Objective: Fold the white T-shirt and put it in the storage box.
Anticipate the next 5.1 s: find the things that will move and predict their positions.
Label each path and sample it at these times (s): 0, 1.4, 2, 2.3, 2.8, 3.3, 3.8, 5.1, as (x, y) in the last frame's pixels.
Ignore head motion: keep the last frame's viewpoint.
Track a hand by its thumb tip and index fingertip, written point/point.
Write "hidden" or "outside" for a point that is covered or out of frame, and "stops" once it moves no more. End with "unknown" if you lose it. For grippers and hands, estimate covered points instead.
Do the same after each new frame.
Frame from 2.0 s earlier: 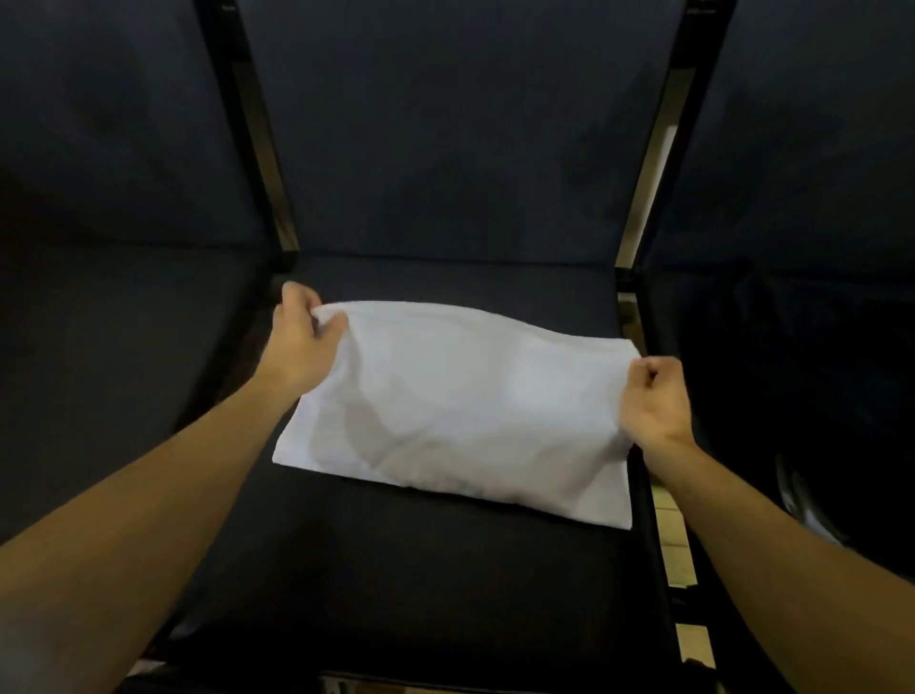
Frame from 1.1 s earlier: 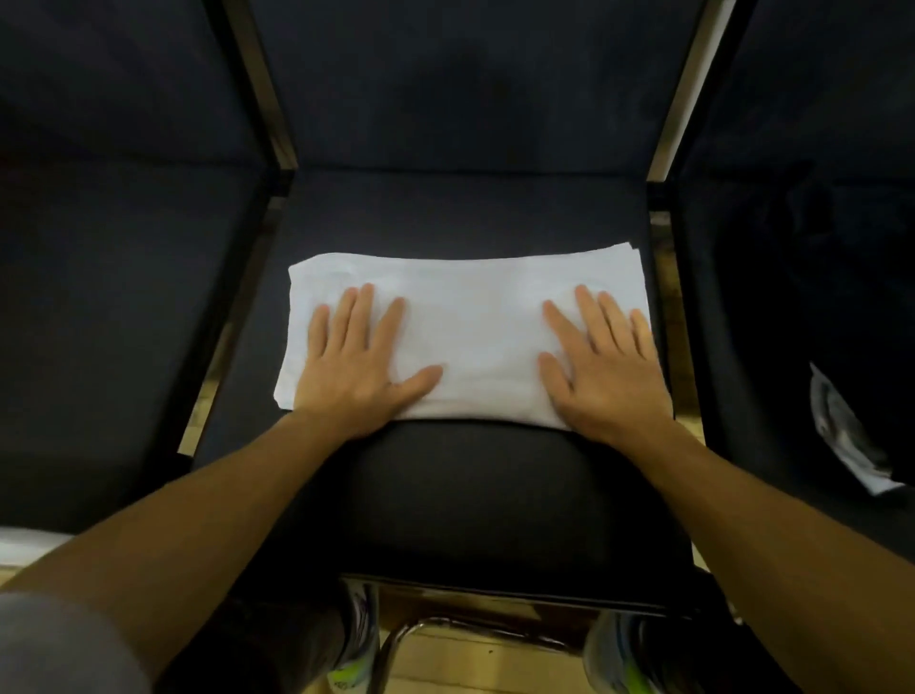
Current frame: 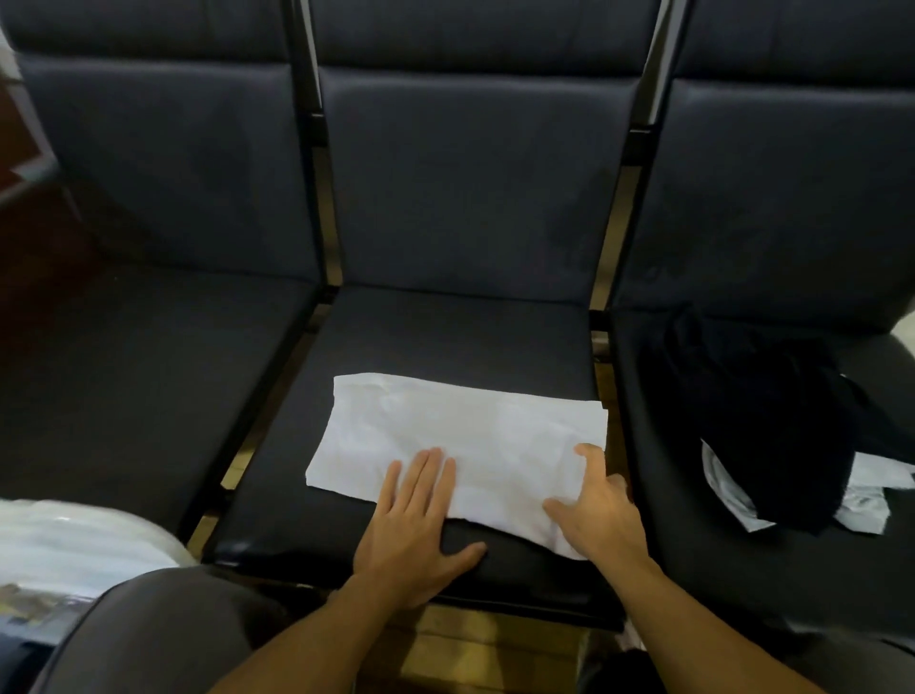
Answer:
white T-shirt: (465, 451) (393, 423) (455, 443) (464, 448) (460, 465) (451, 474) (303, 531) outside
left hand: (483, 542)/(451, 461) (450, 507)/(433, 484) (403, 461)/(399, 417) (422, 455)/(403, 453) (414, 441)/(365, 425) (413, 441)/(432, 436) (266, 540)/(273, 410) outside
right hand: (547, 497)/(579, 449) (442, 465)/(443, 447) (437, 515)/(426, 458) (430, 493)/(450, 437) (480, 472)/(496, 435) (493, 486)/(477, 462) (364, 551)/(379, 470) outside

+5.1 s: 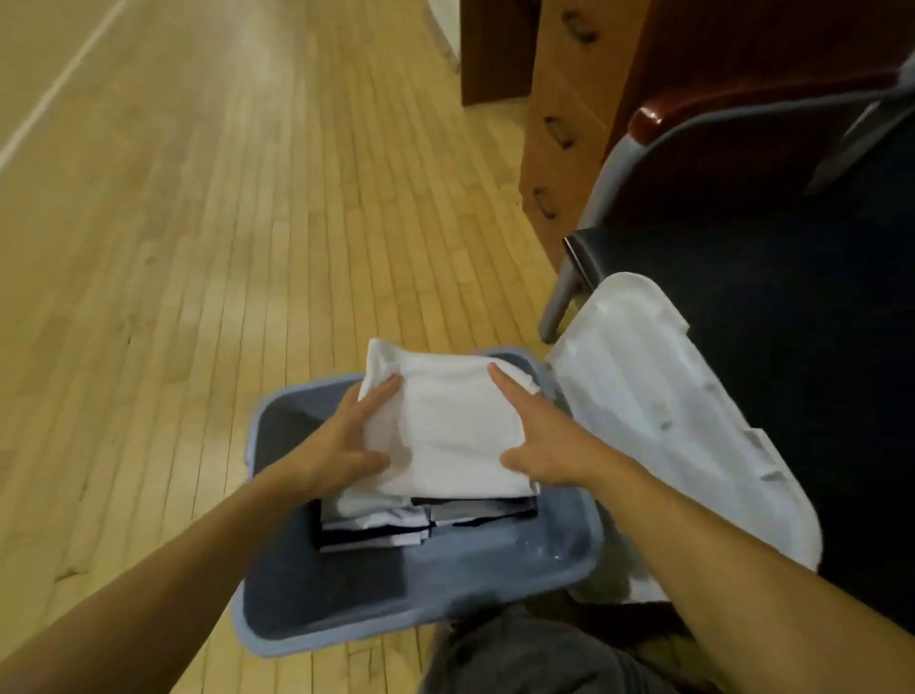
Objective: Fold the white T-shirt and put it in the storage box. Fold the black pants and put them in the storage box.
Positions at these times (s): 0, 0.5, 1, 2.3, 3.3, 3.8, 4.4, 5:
white T-shirt: (449, 426) (364, 468) (364, 466) hidden hidden hidden hidden hidden
left hand: (389, 459)/(397, 373) (329, 492)/(322, 444) (324, 446)/(310, 418) unknown
right hand: (508, 455)/(495, 362) (411, 473)/(391, 428) (410, 465)/(409, 444) unknown

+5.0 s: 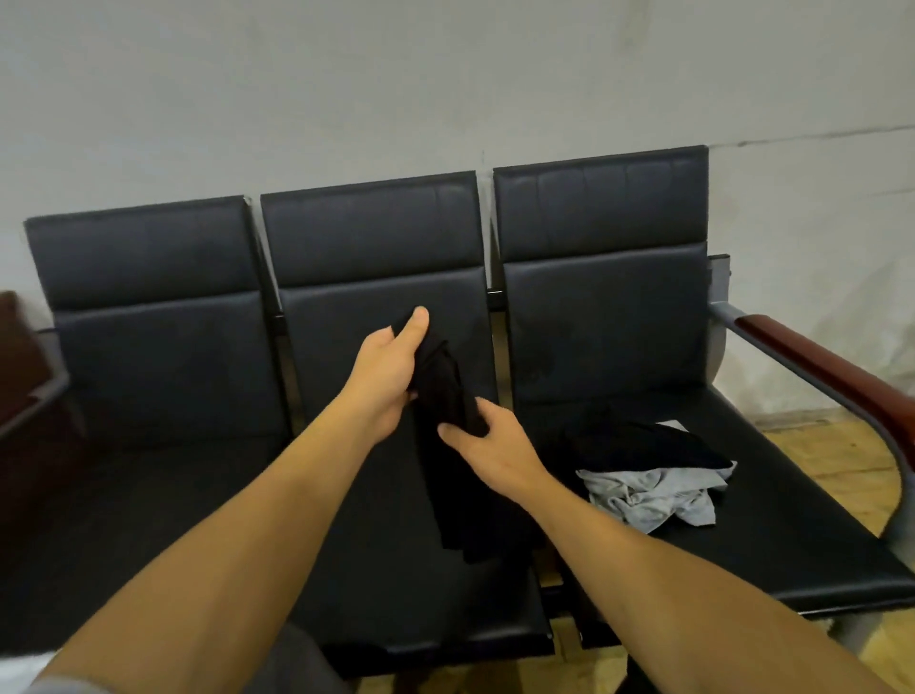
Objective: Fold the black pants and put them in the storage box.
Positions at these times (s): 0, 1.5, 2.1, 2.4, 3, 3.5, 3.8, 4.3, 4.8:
black pants: (457, 444) (446, 506) (388, 517) (410, 520) (416, 518) (420, 528) (403, 539) (430, 483) (435, 501)
left hand: (425, 310)/(442, 331) (390, 434)/(418, 383) (330, 384)/(334, 389) (351, 390)/(358, 356) (349, 440)/(360, 438) (320, 529)/(317, 538) (282, 429)/(304, 420) (351, 457)/(325, 431) (403, 515)/(397, 512)
right hand: (438, 422)/(442, 414) (391, 419)/(390, 426) (426, 338)/(424, 343) (368, 350)/(371, 356) (433, 322)/(426, 327) (457, 314)/(453, 315) (471, 364)/(465, 367) (444, 289)/(431, 305) (378, 308)/(364, 325)

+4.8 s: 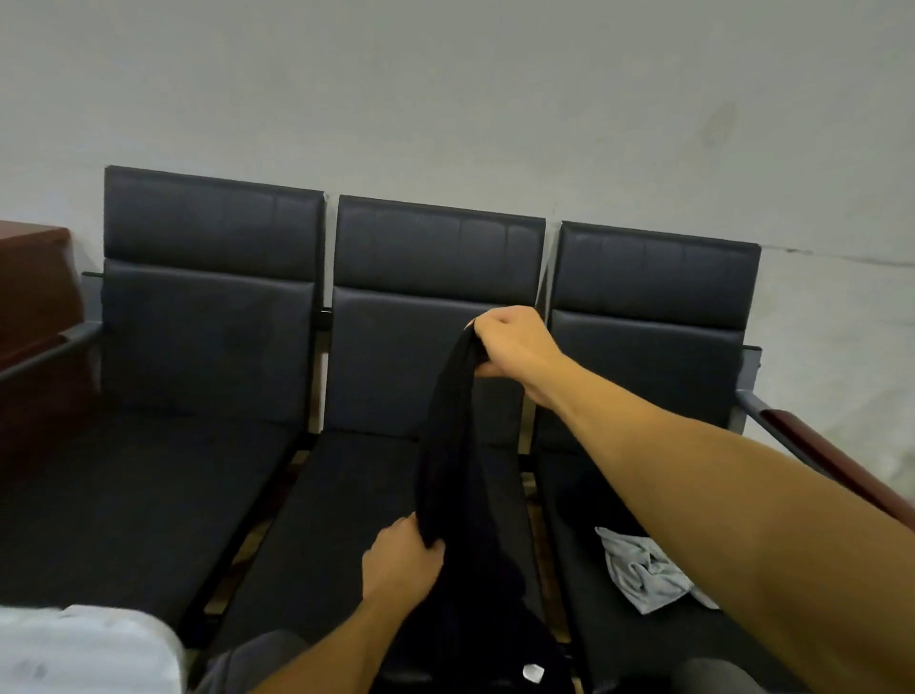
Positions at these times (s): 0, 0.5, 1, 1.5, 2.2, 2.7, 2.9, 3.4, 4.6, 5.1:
black pants: (465, 529) (463, 554) (453, 361) (427, 559) (419, 560) (409, 553) (409, 535) (428, 434) (472, 512) (468, 533)
left hand: (444, 538)/(435, 533) (378, 451)/(397, 443) (327, 231)/(339, 215) (347, 592)/(333, 599) (367, 511)/(353, 508) (334, 502)/(330, 503) (333, 451)/(338, 436) (309, 393)/(326, 369) (526, 571)/(529, 553) (434, 539)/(434, 502)
right hand: (483, 332)/(463, 344) (515, 437)/(503, 436) (612, 252)/(593, 250) (557, 611)/(545, 618) (481, 523)/(488, 513) (479, 504)/(486, 502) (487, 462)/(494, 455) (525, 401)/(529, 385) (476, 581)/(479, 568) (483, 554)/(481, 556)

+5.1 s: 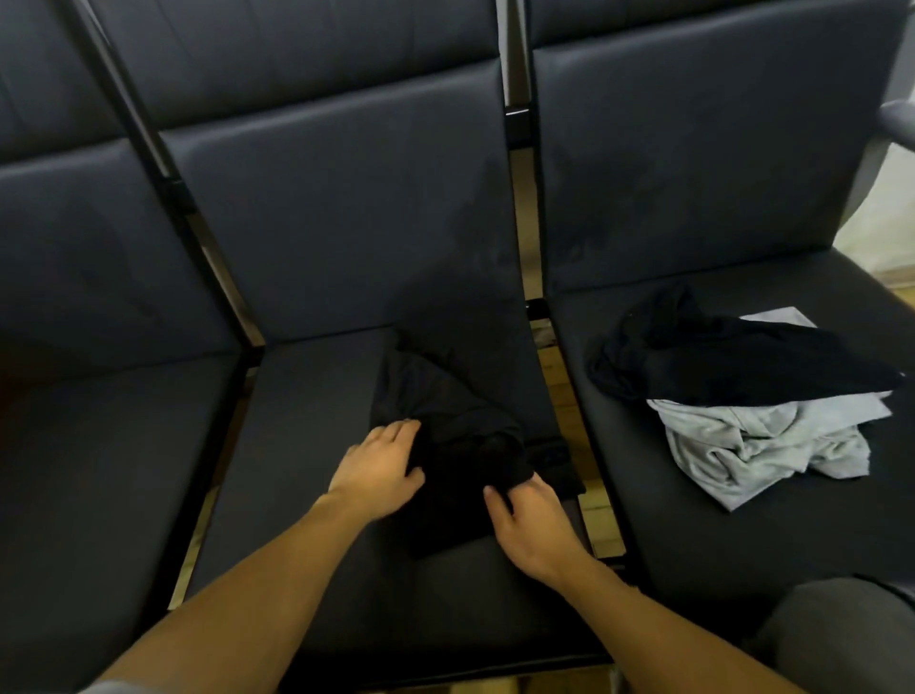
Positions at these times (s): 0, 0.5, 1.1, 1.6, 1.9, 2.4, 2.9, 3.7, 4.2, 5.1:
black pants: (465, 451) (402, 495) (420, 486) (413, 468) (427, 469) (423, 469) (421, 475) (296, 474) (364, 492) (407, 495)
left hand: (422, 467)/(416, 414) (402, 552)/(383, 561) (292, 407)/(292, 418) (296, 389)/(289, 378) (399, 455)/(389, 407) (405, 480)/(390, 423) (456, 560)/(412, 479) (382, 492)/(355, 464) (333, 489)/(331, 497) (313, 464)/(323, 460)
right hand: (487, 483)/(487, 480) (489, 470)/(506, 484) (535, 446)/(519, 441) (516, 393)/(530, 403) (498, 456)/(490, 421) (498, 482)/(503, 433) (513, 479)/(502, 453) (315, 387)/(288, 370) (368, 509)/(368, 471) (431, 390)/(432, 384)

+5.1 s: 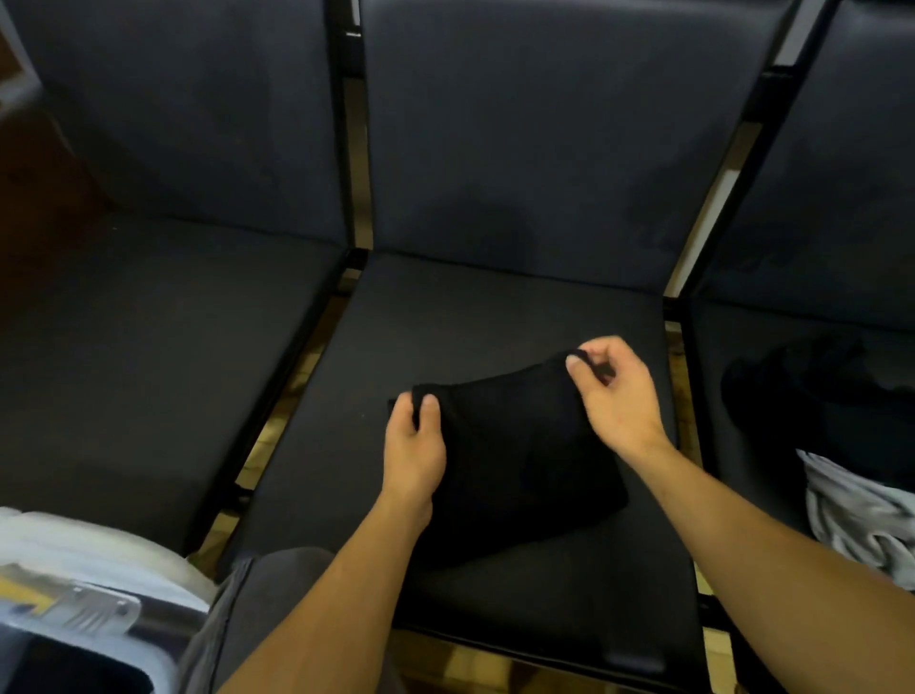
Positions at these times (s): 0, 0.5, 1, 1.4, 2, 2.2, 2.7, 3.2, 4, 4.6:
black pants: (515, 458) (487, 434) (475, 436) (489, 473) outside hidden hidden outside outside outside
left hand: (427, 393)/(429, 391) (481, 422)/(451, 382) (433, 442)/(410, 380) (436, 471)/(445, 429) (312, 583)/(288, 398) outside unknown
right hand: (571, 359)/(576, 354) (515, 424)/(506, 380) (514, 436)/(530, 373) (529, 458)/(514, 418) (578, 586)/(567, 330) outside/(401, 343) outside outside outside outside

